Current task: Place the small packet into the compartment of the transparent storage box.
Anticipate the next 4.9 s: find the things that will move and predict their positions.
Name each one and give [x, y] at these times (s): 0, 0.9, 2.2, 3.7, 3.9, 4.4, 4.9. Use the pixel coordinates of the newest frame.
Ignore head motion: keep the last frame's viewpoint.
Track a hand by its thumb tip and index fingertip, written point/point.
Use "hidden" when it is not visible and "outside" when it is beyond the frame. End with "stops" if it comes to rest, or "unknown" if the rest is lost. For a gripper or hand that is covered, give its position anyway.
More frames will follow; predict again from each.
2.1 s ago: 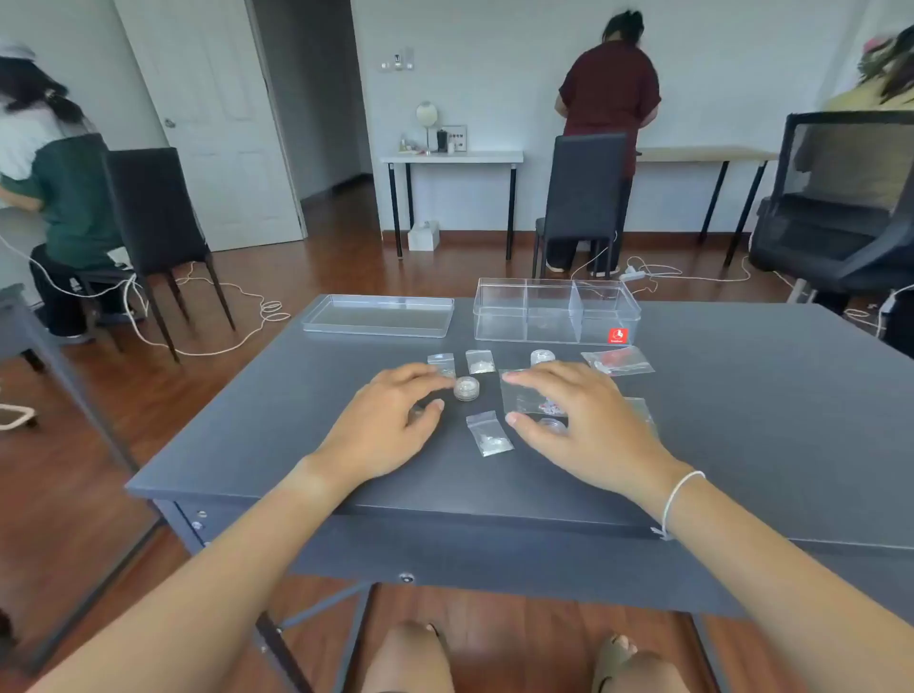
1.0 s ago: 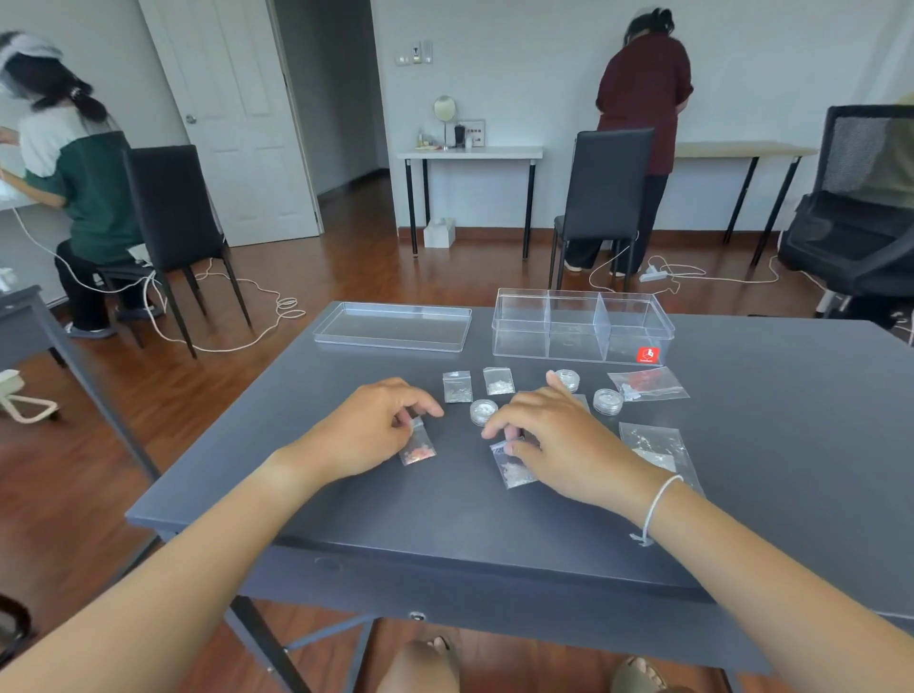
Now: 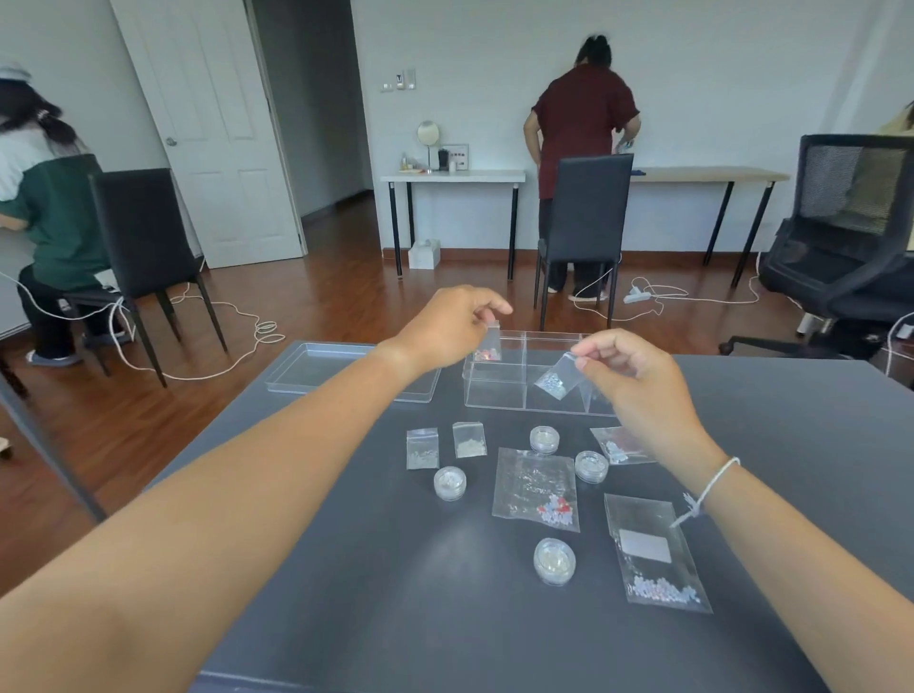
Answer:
small packet of orange beads: [488, 344] [487, 397] stops
small packet of pale beads: [558, 377] [552, 390] [489, 375] [487, 386] stops
small packet of silver beads: [421, 449] [421, 449] [424, 452] [427, 438] [437, 417] [484, 332] [494, 365]
small packet of white beads: [470, 439] [470, 439] [470, 439] [484, 406] [510, 377] [543, 361] [543, 351]
left hand: [469, 323]/[507, 313] [490, 348]/[516, 344] [427, 439]/[436, 426] [429, 417]/[434, 419] [434, 399]/[439, 401] [477, 311]/[485, 314] [497, 344]/[502, 350]
right hand: [577, 358]/[570, 356] [567, 373]/[560, 371] [500, 340]/[479, 354] [480, 396]/[479, 399] [496, 371]/[497, 356] [532, 354]/[550, 351] [555, 337]/[542, 337]

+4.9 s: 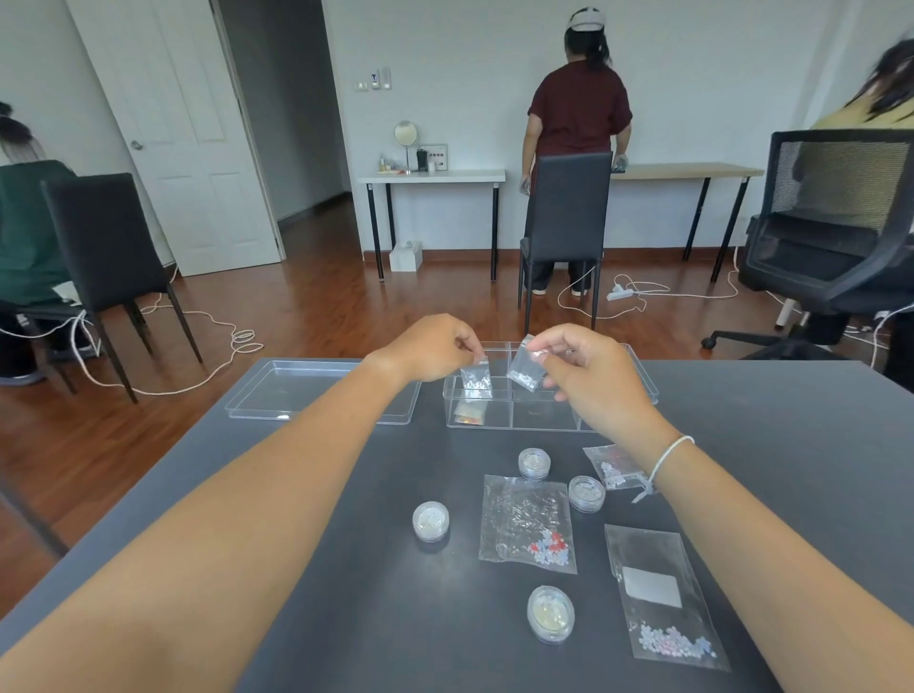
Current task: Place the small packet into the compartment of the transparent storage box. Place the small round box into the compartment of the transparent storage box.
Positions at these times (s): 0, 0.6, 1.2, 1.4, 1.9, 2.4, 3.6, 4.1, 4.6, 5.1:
small packet of silver beads: [476, 380] [475, 399] [475, 399] hidden hidden hidden hidden hidden hidden hidden
small packet of white beads: [527, 366] [522, 367] [480, 374] [474, 392] [478, 399] stops
small round clear box: [430, 522] [430, 522] [430, 522] [430, 522] [428, 513] [435, 495] [508, 377] [534, 369] [526, 382] [524, 384]
small round clear box: [533, 463] [533, 463] [533, 463] [533, 463] [533, 463] [533, 463] [582, 405] [609, 385] [603, 389] [602, 392]
left hand: [478, 356]/[483, 362] [463, 356]/[478, 354] [442, 476]/[450, 465] [438, 518]/[448, 487] [443, 538]/[454, 508] [450, 514]/[462, 490] [519, 385]/[529, 360] [543, 375]/[544, 364] [530, 385]/[537, 379] [523, 366]/[531, 355]
right hand: [540, 349]/[525, 351] [529, 353]/[524, 343] [488, 355]/[475, 358] [480, 364]/[471, 375] [501, 357]/[481, 377] [513, 416]/[506, 419] [567, 407]/[567, 394] [593, 381]/[598, 368] [588, 387]/[595, 375] [584, 388]/[591, 376]

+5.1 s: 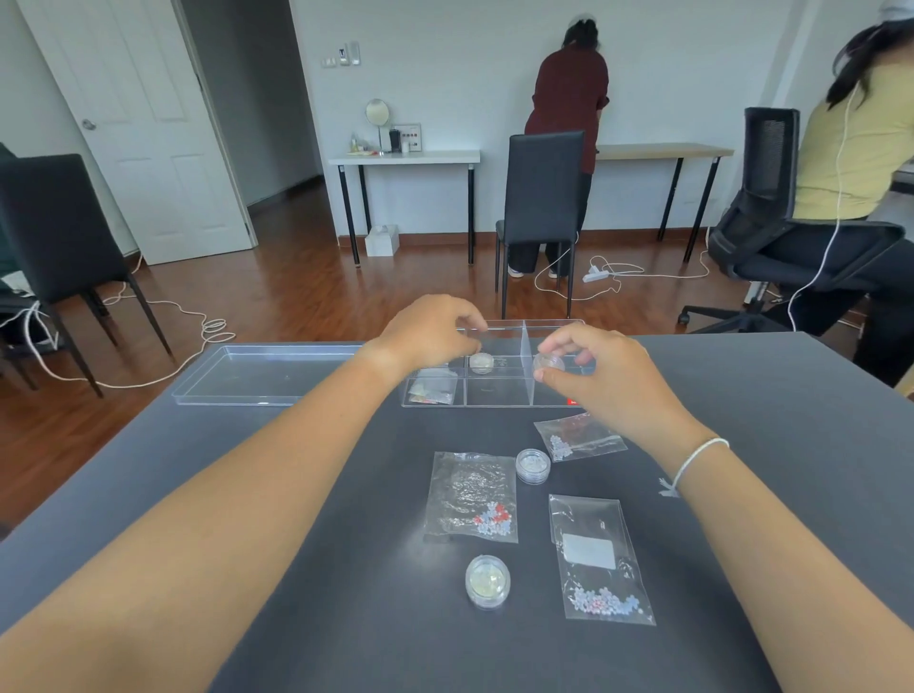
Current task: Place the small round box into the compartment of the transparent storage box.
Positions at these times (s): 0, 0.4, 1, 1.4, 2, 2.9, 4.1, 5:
small round clear box: [547, 366] [538, 362] [505, 355] [504, 362] stops
small round clear box: [487, 580] [487, 580] [487, 580] [487, 580] [487, 580] [487, 580] [487, 542] [485, 364]
small round clear box: [533, 466] [533, 466] [533, 466] [533, 466] [533, 466] [533, 466] [531, 456] [539, 427]
left hand: [478, 344]/[486, 333] [415, 353]/[418, 337] [414, 360]/[415, 339] [414, 359]/[415, 341] [410, 362]/[416, 341] [461, 425]/[476, 403] [501, 579]/[514, 532] [493, 370]/[497, 359]
right hand: [530, 363]/[536, 351] [525, 358]/[528, 349] [498, 351]/[500, 351] [500, 358]/[504, 356] [510, 324]/[499, 344] [512, 454]/[509, 437] [510, 466]/[507, 445] [526, 433]/[520, 409]

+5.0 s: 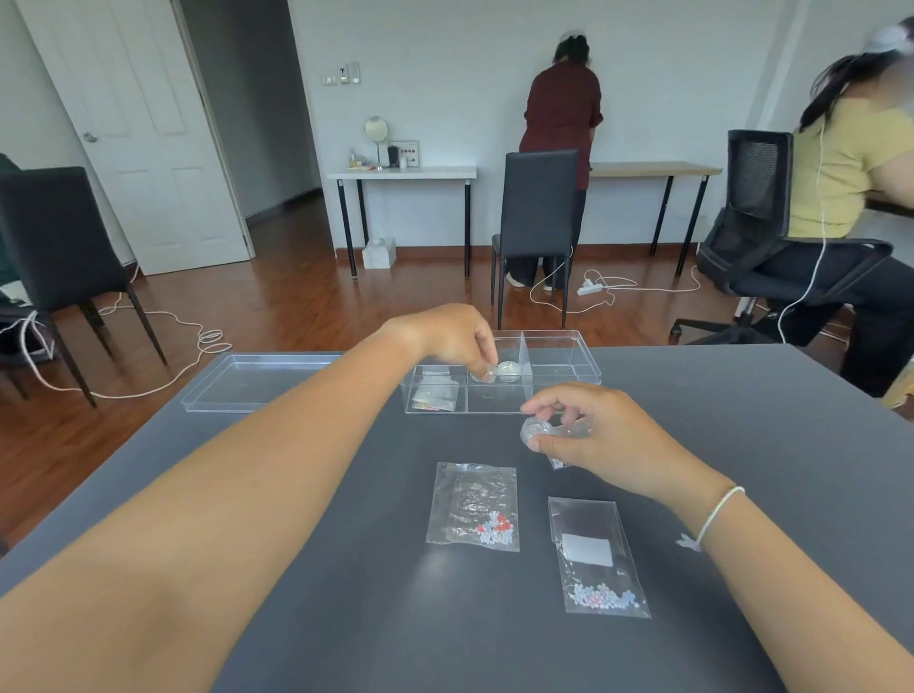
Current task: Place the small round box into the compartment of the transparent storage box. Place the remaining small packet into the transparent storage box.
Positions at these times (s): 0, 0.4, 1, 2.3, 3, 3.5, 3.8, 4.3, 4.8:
small round clear box: [484, 373] [483, 385] [480, 396] stops
small round clear box: [537, 432] [538, 429] [541, 427] [506, 378] [509, 393] stops
medium clear bag of beads: [567, 443] [567, 443] [567, 443] [567, 443] [567, 443] [567, 443] [568, 443] [586, 434] [584, 418]
left hand: [492, 379]/[496, 367] [494, 394]/[489, 382] [491, 373]/[493, 369] [405, 373]/[408, 356] [407, 377]/[409, 356] [478, 447]/[490, 423] [482, 499]/[495, 454] [475, 489]/[481, 473] [461, 461]/[463, 467]
right hand: [524, 438]/[519, 414] [526, 435]/[521, 411] [528, 434]/[525, 410] [497, 385]/[501, 383] [498, 360]/[502, 363] [577, 420]/[589, 416] [566, 441]/[593, 426] [586, 417]/[594, 424] [593, 393]/[589, 399]

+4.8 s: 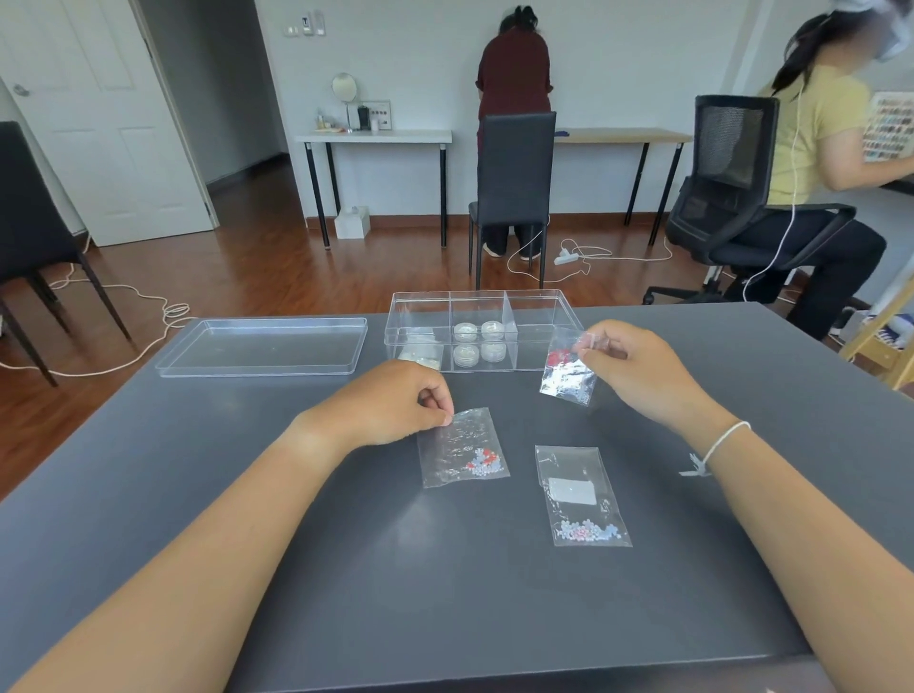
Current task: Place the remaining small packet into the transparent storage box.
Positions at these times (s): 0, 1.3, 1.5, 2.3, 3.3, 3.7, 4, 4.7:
medium clear bag of beads: [570, 370] [531, 323] [540, 347] [540, 347] [540, 347] [540, 347] [540, 347] hidden
wide clear bag of red and lilac beads: [461, 447] [458, 386] [460, 385] [480, 360] [545, 288] [546, 288] [548, 292] [538, 339]
long bead bag with white label: [580, 494] [580, 494] [580, 494] [584, 494] [595, 449] [599, 449] stops
left hand: [450, 417]/[453, 422] [448, 343]/[463, 344] [449, 343]/[464, 344] [465, 316]/[482, 317] [531, 253]/[546, 260] [535, 254]/[547, 256] [534, 254]/[546, 261] [526, 288]/[536, 283]
right hand: [578, 348]/[573, 353] [554, 294]/[536, 313] [555, 293]/[543, 286] [558, 487]/[556, 451] [572, 407]/[575, 400] stops

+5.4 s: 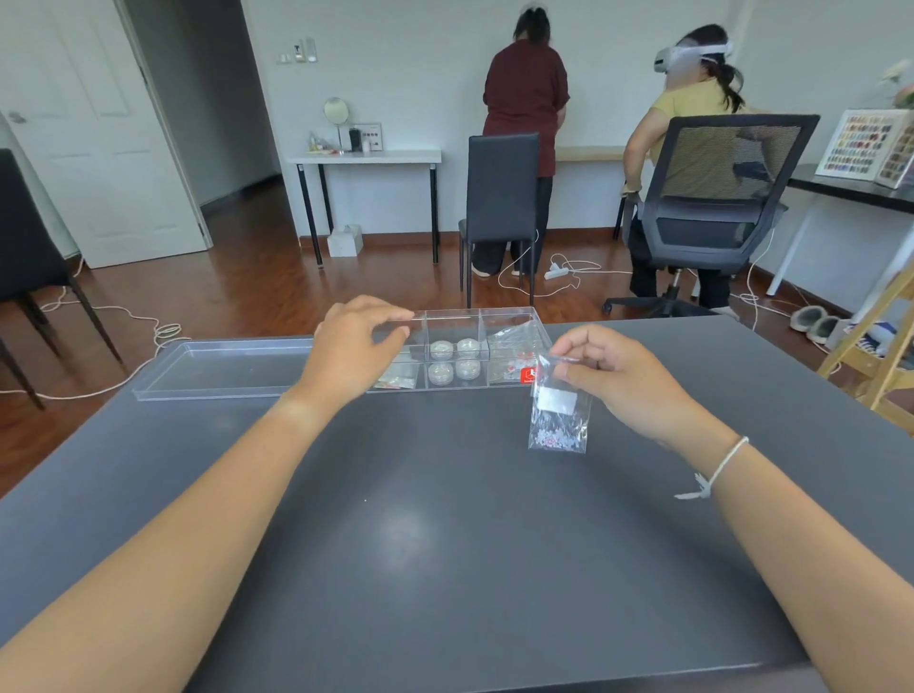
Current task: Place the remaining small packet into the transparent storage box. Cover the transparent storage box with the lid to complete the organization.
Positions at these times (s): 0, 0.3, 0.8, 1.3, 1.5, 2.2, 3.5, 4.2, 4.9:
long bead bag with white label: [560, 406] [539, 340] [513, 305] [508, 344] stops
transparent storage box lid: [236, 367] [236, 367] [236, 367] [236, 367] [236, 367] [236, 367] [332, 304] [443, 271] [460, 289]
left hand: [402, 325]/[412, 314] [383, 348]/[388, 331] [380, 352]/[381, 341] [377, 351]/[378, 340] [365, 348]/[367, 338] [161, 402]/[168, 387] [209, 322]/[202, 277] [324, 291]/[329, 268] [360, 307]/[350, 286]
right hand: [551, 366]/[549, 359] [549, 304]/[545, 295] [526, 276]/[516, 267] [516, 308]/[502, 294] [506, 300]/[492, 288] [288, 403]/[282, 378] [442, 302]/[423, 308] [556, 226]/[540, 204] [552, 307]/[556, 282]

